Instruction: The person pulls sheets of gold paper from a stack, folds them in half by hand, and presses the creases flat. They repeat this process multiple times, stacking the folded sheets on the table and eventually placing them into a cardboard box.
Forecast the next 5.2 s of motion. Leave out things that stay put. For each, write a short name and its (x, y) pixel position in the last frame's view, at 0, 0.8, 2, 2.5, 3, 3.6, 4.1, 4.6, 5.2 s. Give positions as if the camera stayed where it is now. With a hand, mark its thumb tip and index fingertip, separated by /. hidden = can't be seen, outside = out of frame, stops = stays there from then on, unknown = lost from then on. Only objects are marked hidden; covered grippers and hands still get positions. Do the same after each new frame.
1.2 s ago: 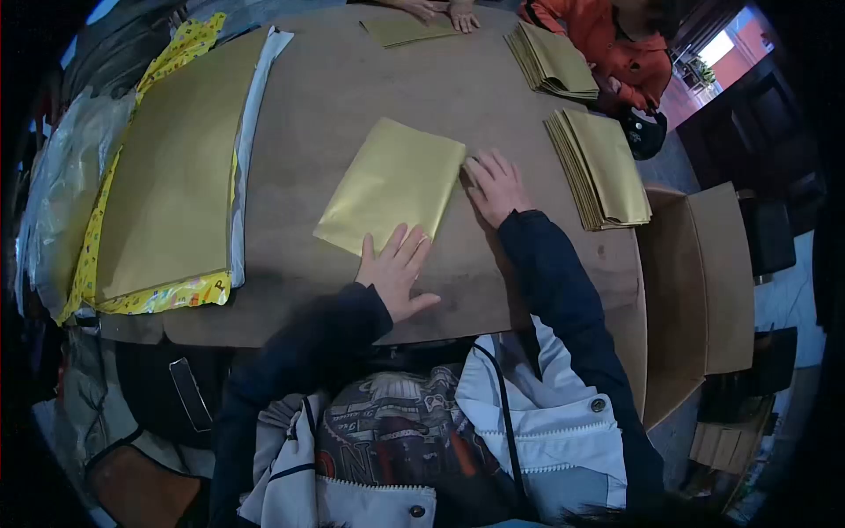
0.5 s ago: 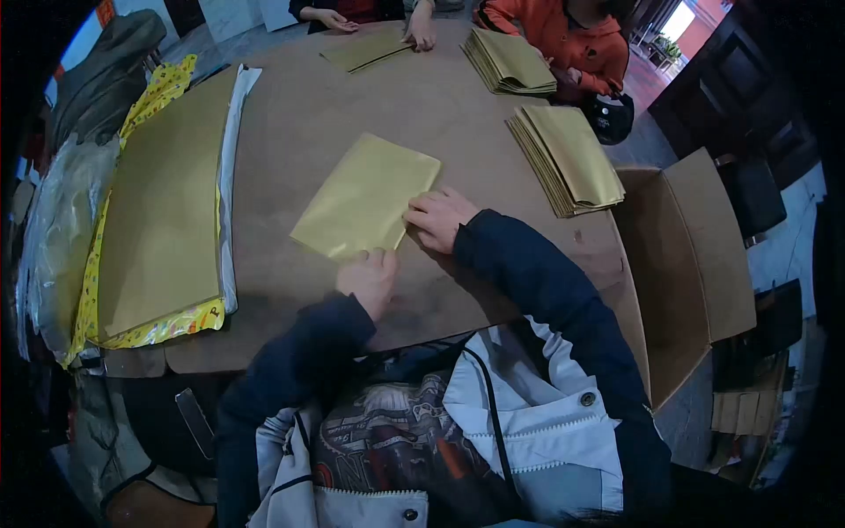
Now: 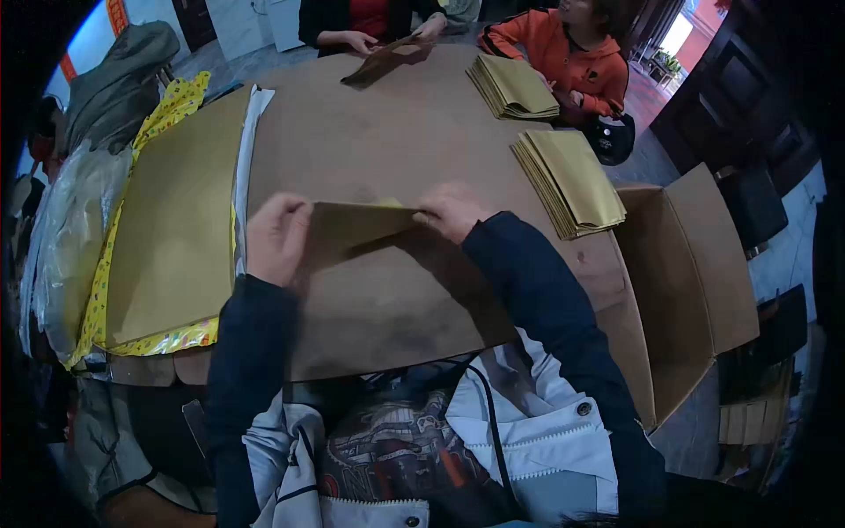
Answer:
folded gold paper sheet: (359, 222) (380, 248) (602, 149) (579, 171) (571, 167) (577, 166) (583, 166) (580, 163) (571, 171)
left hand: (308, 211)/(309, 205) (308, 220)/(316, 219) (295, 222)/(309, 223) (302, 226)/(311, 226) (303, 227)/(311, 226) (302, 228)/(311, 225) (302, 229)/(310, 227) (303, 228)/(312, 227) (311, 233)/(317, 231)
right hand: (418, 220)/(420, 211) (457, 206)/(461, 196) (636, 194)/(632, 199) (611, 205)/(608, 211) (584, 184)/(599, 178) (556, 183)/(563, 175) (568, 195)/(567, 180) (570, 181)/(569, 173) (553, 187)/(560, 177)

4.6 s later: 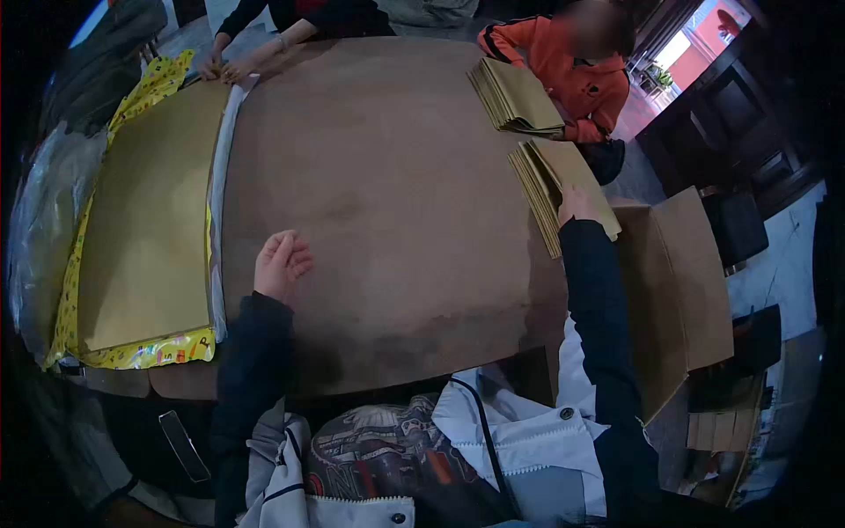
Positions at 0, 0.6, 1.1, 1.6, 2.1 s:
large unfolded gold paper sheet: (150, 218) (150, 218) (150, 218) (152, 237) (154, 241)
left hand: (285, 235)/(294, 233) (294, 243)/(300, 239) (190, 316)/(181, 309) (184, 308)/(181, 309) (180, 307)/(177, 308)
right hand: (566, 198)/(566, 190) (547, 202)/(555, 192) (482, 196)/(482, 175) (228, 304)/(208, 300) (227, 312)/(206, 314)

